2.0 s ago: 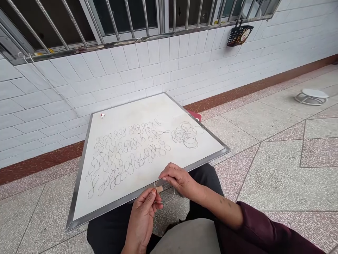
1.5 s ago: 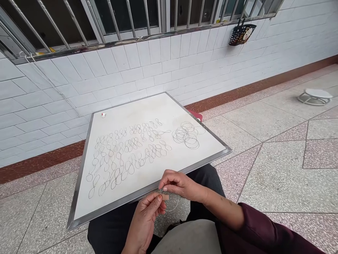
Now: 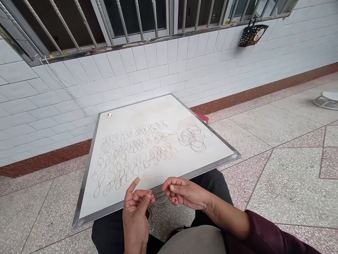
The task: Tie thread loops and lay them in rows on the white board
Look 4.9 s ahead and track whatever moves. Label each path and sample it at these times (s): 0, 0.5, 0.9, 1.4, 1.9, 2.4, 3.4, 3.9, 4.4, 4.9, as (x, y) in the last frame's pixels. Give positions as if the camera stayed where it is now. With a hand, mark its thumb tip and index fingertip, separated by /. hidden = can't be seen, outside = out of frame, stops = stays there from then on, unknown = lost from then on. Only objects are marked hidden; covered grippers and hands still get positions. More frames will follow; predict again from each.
thin thread loop: (159, 193) (161, 192) (163, 197) (166, 205) (164, 200) (163, 203) (159, 201) stops
left hand: (149, 190)/(138, 179) (158, 192)/(145, 178) (166, 195)/(155, 179) (168, 202)/(159, 182) (164, 202)/(154, 180) (165, 205)/(154, 182) (162, 204)/(147, 185) (160, 201)/(147, 184) stops
right hand: (169, 188)/(164, 191) (166, 194)/(161, 188) (165, 200)/(161, 195) (166, 204)/(165, 199) (160, 204)/(167, 200) (161, 204)/(167, 204) (158, 206)/(163, 207) (161, 200)/(161, 203) (157, 199)/(160, 201) (158, 200)/(157, 201)

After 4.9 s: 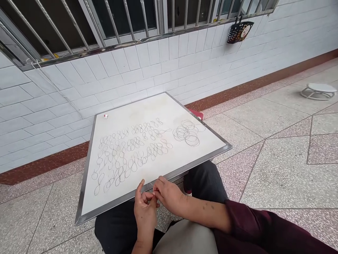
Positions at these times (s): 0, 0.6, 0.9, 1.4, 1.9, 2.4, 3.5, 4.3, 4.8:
thin thread loop: (154, 193) (154, 193) (154, 193) (155, 192) (154, 190) (156, 185) (156, 191) stops
left hand: (157, 190)/(143, 181) (159, 196)/(148, 185) (161, 198)/(154, 188) (160, 197)/(154, 187) (156, 191)/(148, 183) (154, 186)/(147, 178) (157, 192)/(150, 183) (159, 196)/(154, 185) (159, 195)/(153, 185)
right hand: (156, 193)/(155, 194) (153, 197)/(155, 196) (155, 197)/(157, 195) (155, 195)/(156, 193) (153, 192)/(155, 187) (155, 184)/(157, 182) (155, 189)/(158, 188) (155, 192)/(154, 191) (154, 193)/(155, 192)

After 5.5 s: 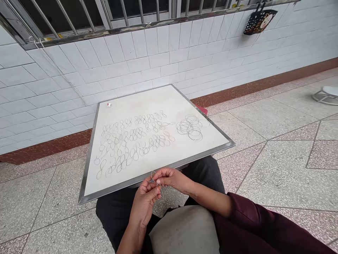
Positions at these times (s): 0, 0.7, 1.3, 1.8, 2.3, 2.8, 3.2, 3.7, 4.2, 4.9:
left hand: (161, 186)/(156, 176) (158, 181)/(151, 173) (157, 182)/(148, 170) (158, 183)/(149, 169) (159, 182)/(147, 168) (156, 180)/(152, 170) (157, 180)/(149, 170) (157, 179)/(147, 167) (156, 179)/(146, 167) (159, 185)/(156, 176)

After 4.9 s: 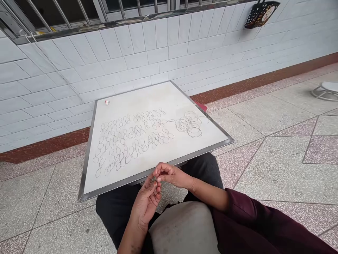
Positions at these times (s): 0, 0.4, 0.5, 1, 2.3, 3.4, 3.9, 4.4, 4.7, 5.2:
left hand: (158, 183)/(155, 174) (156, 181)/(145, 168) (154, 181)/(143, 168) (154, 182)/(141, 168) (156, 184)/(146, 169) (154, 182)/(144, 170) (152, 182)/(144, 170) (153, 182)/(144, 171) (155, 184)/(146, 171) (157, 184)/(150, 173)

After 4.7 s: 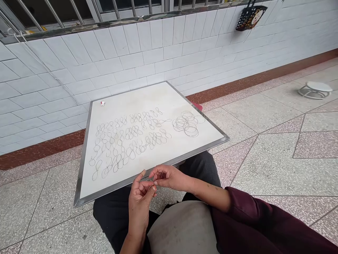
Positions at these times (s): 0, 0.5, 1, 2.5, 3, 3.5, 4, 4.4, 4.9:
thin thread loop: (154, 183) (155, 185) (154, 186) (154, 177) (152, 175) (150, 179) (150, 180) (152, 182) (153, 183)
left hand: (154, 184)/(144, 172) (156, 185)/(149, 173) (160, 188)/(156, 179) (154, 180)/(145, 171) (151, 179)/(147, 171) (148, 180)/(143, 174) (150, 181)/(142, 174) (152, 182)/(144, 173) (152, 183)/(145, 173)
right hand: (153, 186)/(150, 179) (154, 188)/(151, 181) (156, 190)/(152, 186) (152, 177)/(153, 175) (153, 174)/(152, 171) (153, 180)/(152, 177) (151, 183)/(153, 178) (151, 183)/(153, 180) (152, 186)/(155, 182)

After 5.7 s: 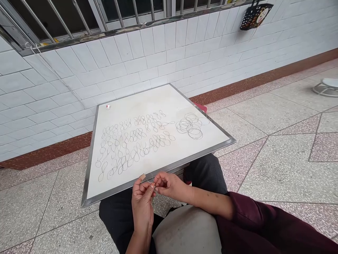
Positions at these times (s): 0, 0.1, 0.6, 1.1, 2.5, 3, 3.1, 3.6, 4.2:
thin thread loop: (154, 185) (154, 185) (155, 185) (154, 184) (155, 183) (154, 185) (154, 186) (154, 186) (158, 191)
left hand: (153, 183)/(144, 175) (153, 183)/(144, 174) (153, 183)/(145, 175) (152, 182)/(143, 175) (153, 182)/(142, 172) (152, 182)/(143, 175) (151, 183)/(143, 176) (153, 184)/(146, 177) (157, 189)/(146, 182)
right hand: (153, 192)/(155, 186) (154, 192)/(156, 186) (156, 190)/(156, 186) (153, 185)/(156, 186) (154, 186)/(158, 187) (154, 186)/(156, 189) (154, 185)/(156, 188) (156, 187)/(158, 189) (160, 190)/(163, 192)

